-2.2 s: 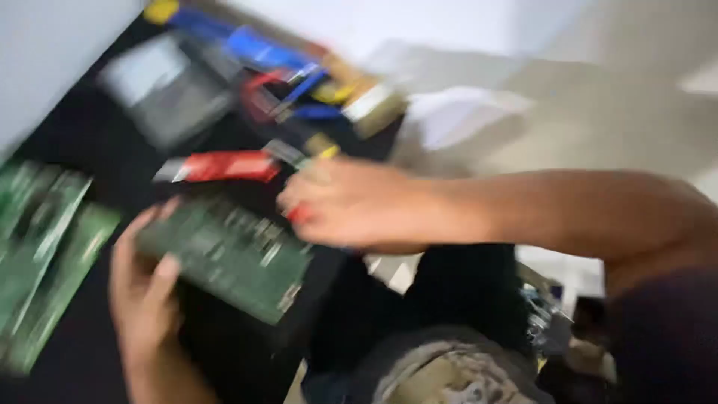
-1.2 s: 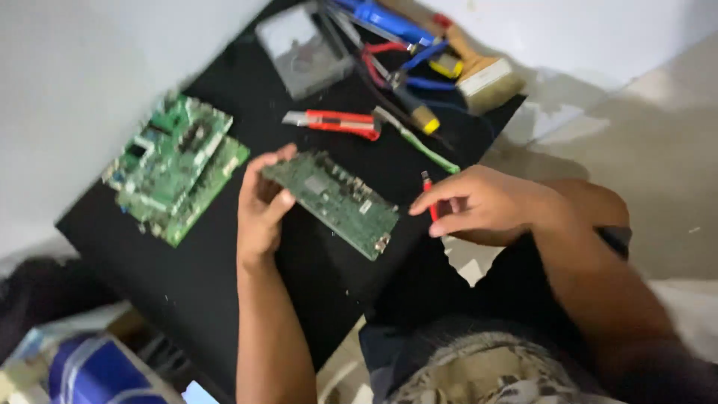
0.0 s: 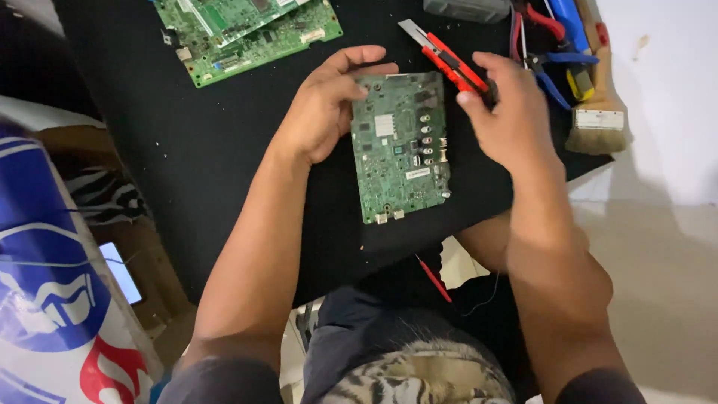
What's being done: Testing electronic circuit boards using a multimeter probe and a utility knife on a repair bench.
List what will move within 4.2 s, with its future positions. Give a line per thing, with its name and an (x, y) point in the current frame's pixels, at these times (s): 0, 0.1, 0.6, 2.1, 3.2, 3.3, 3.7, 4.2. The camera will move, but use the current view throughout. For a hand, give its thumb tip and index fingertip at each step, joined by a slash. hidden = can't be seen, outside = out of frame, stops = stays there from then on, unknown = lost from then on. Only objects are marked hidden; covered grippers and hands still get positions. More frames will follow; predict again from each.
green circuit board with white heatsink: (399, 146) (401, 131) (416, 119) (372, 150) (461, 67) (455, 64) (449, 59) (447, 49)
red utility knife: (447, 58) (444, 55) (532, 96) (456, 133) (492, 141) (491, 148) (510, 162) (498, 137)
left hand: (362, 89)/(381, 57) (360, 84)/(379, 51) (363, 60)/(382, 25) (341, 81)/(399, 35) (401, 99)/(416, 87) (399, 97)/(412, 83) (403, 95)/(410, 80) (413, 92)/(409, 65)
right hand: (468, 96)/(478, 59) (462, 87)/(466, 53) (495, 116)/(495, 118) (418, 151)/(440, 146) (502, 134)/(512, 110) (507, 138)/(513, 113) (487, 145)/(483, 127) (465, 111)/(481, 87)

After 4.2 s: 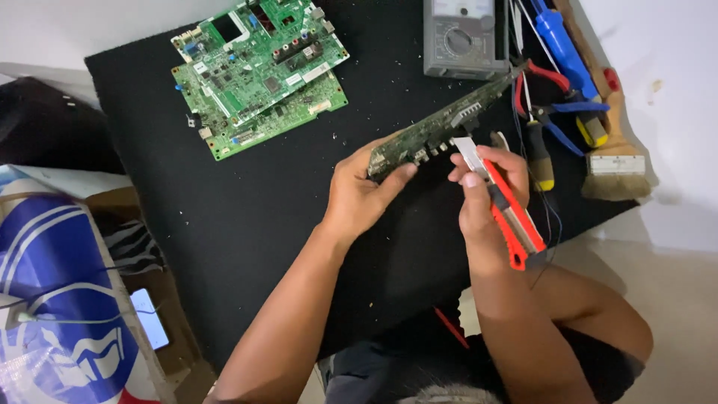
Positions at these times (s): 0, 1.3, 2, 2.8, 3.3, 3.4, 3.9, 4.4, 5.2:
green circuit board with white heatsink: (442, 123) (457, 136) (456, 136) (442, 124) (442, 128) (445, 128) (450, 133) (455, 138) (456, 139)
red utility knife: (501, 202) (477, 221) (481, 220) (483, 219) (481, 220) (482, 221) (488, 223) (490, 224) (497, 221)
left hand: (412, 164)/(407, 138) (426, 168)/(421, 144) (426, 167)/(421, 144) (420, 163)/(404, 145) (422, 167)/(408, 151) (425, 169)/(411, 152) (428, 172)/(420, 155) (433, 172)/(426, 158) (432, 173)/(427, 158)
right hand: (466, 175)/(482, 150) (439, 182)/(447, 176) (438, 180)/(447, 172) (443, 181)/(457, 171) (437, 179)/(447, 174) (440, 180)/(451, 175) (444, 182)/(455, 177) (448, 182)/(457, 179) (457, 182)/(467, 179)

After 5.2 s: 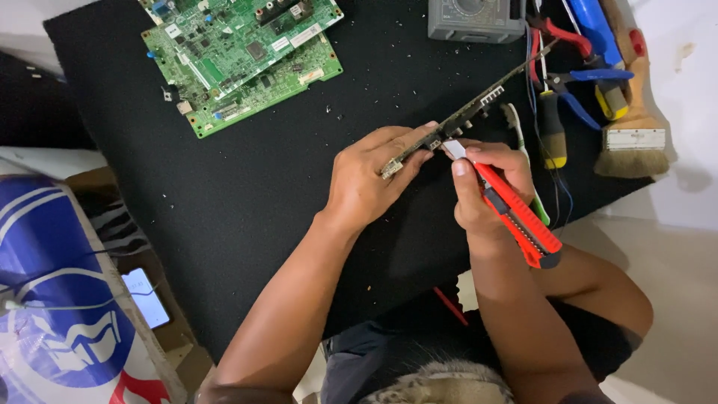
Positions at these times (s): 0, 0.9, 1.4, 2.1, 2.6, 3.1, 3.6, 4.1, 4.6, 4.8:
red utility knife: (505, 204) (498, 207) (491, 212) (490, 216) (489, 218) (492, 215) (493, 213) (501, 211) (503, 212) (496, 213)
right hand: (463, 161)/(474, 158) (453, 161)/(466, 158) (448, 163)/(457, 162) (442, 168)/(451, 166) (440, 170)/(450, 169) (444, 168)/(455, 164) (448, 166)/(457, 163) (458, 164)/(466, 161) (460, 164)/(469, 161) (452, 165)/(459, 162)

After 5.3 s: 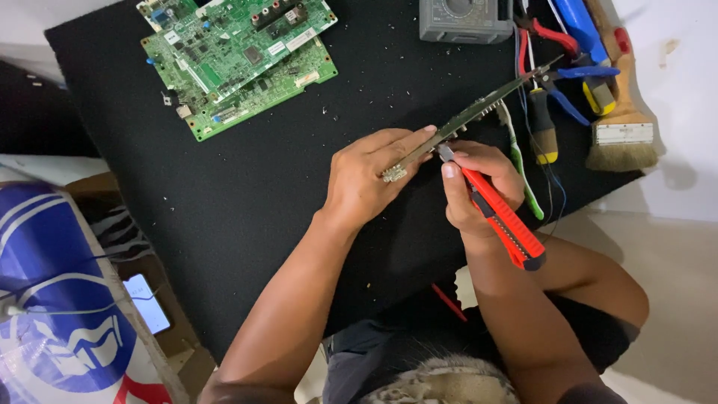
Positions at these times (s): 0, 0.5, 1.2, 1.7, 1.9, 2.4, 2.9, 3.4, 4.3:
green circuit board with white heatsink: (468, 118) (469, 121) (470, 122) (469, 122) (471, 122) (469, 121) (470, 119) (470, 119) (373, 60)
red utility knife: (494, 208) (489, 211) (499, 208) (490, 212) (497, 210) (492, 210) (497, 209) (494, 208) (554, 172)
left hand: (435, 153)/(426, 144) (432, 159)/(428, 146) (430, 161)/(427, 148) (431, 160)/(425, 150) (432, 159)/(426, 153) (434, 157)/(428, 145) (433, 157)/(427, 145) (434, 158)/(429, 144) (368, 124)/(346, 166)
right hand: (448, 162)/(458, 158) (446, 163)/(453, 162) (454, 158)/(460, 157) (444, 163)/(450, 162) (450, 159)/(457, 158) (447, 161)/(453, 160) (451, 157)/(457, 156) (446, 160)/(456, 158) (503, 145)/(483, 168)

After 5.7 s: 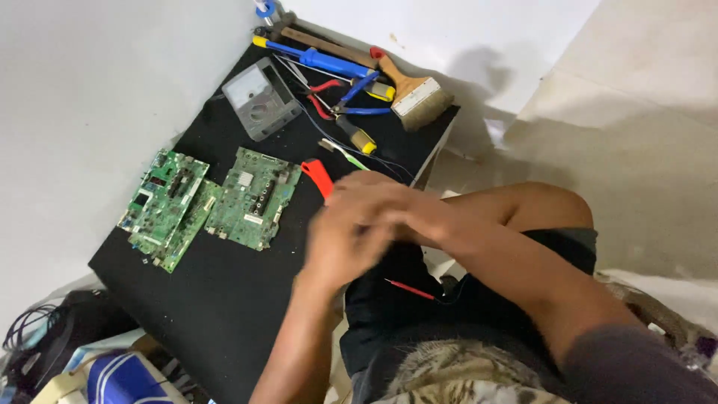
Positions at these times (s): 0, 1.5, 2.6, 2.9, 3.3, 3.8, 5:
left hand: (410, 217)/(404, 194) (508, 269)/(523, 251) (508, 274)/(538, 250) (507, 275)/(537, 253) (510, 273)/(538, 255) (506, 272)/(536, 258) (577, 369)/(631, 331)
right hand: (338, 202)/(346, 198) (316, 215)/(315, 189) (314, 214)/(315, 188) (313, 213)/(316, 187) (314, 214)/(315, 188) (315, 215)/(314, 187) (316, 213)/(310, 185)

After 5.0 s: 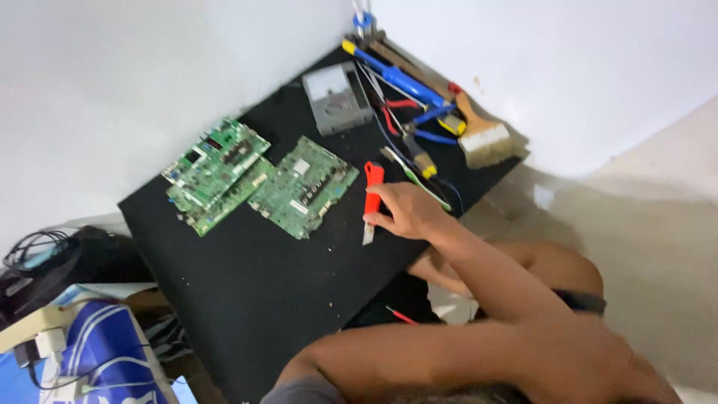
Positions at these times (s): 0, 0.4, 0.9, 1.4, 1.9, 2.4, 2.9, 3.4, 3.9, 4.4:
blue multimeter lead wire: (454, 192) (454, 192) (454, 192) (454, 192) (454, 192) (454, 192) (458, 184) (461, 176) (463, 200) hidden
left hand: outside (372, 266)/(377, 255) (204, 332)/(201, 315) (205, 313)/(193, 328) (206, 305)/(198, 311) (227, 268)/(205, 260) (387, 188)/(390, 181) (400, 219)/(406, 203) (434, 241)/(447, 236) (436, 229)/(435, 199)
right hand: (366, 216)/(367, 188) (437, 189)/(435, 172) (490, 180)/(496, 173) (492, 187)/(500, 176) (490, 179)/(502, 167) (483, 197)/(491, 188) (450, 277)/(448, 278) (483, 230)/(471, 262) (492, 230)/(481, 223) (445, 240)/(451, 244)

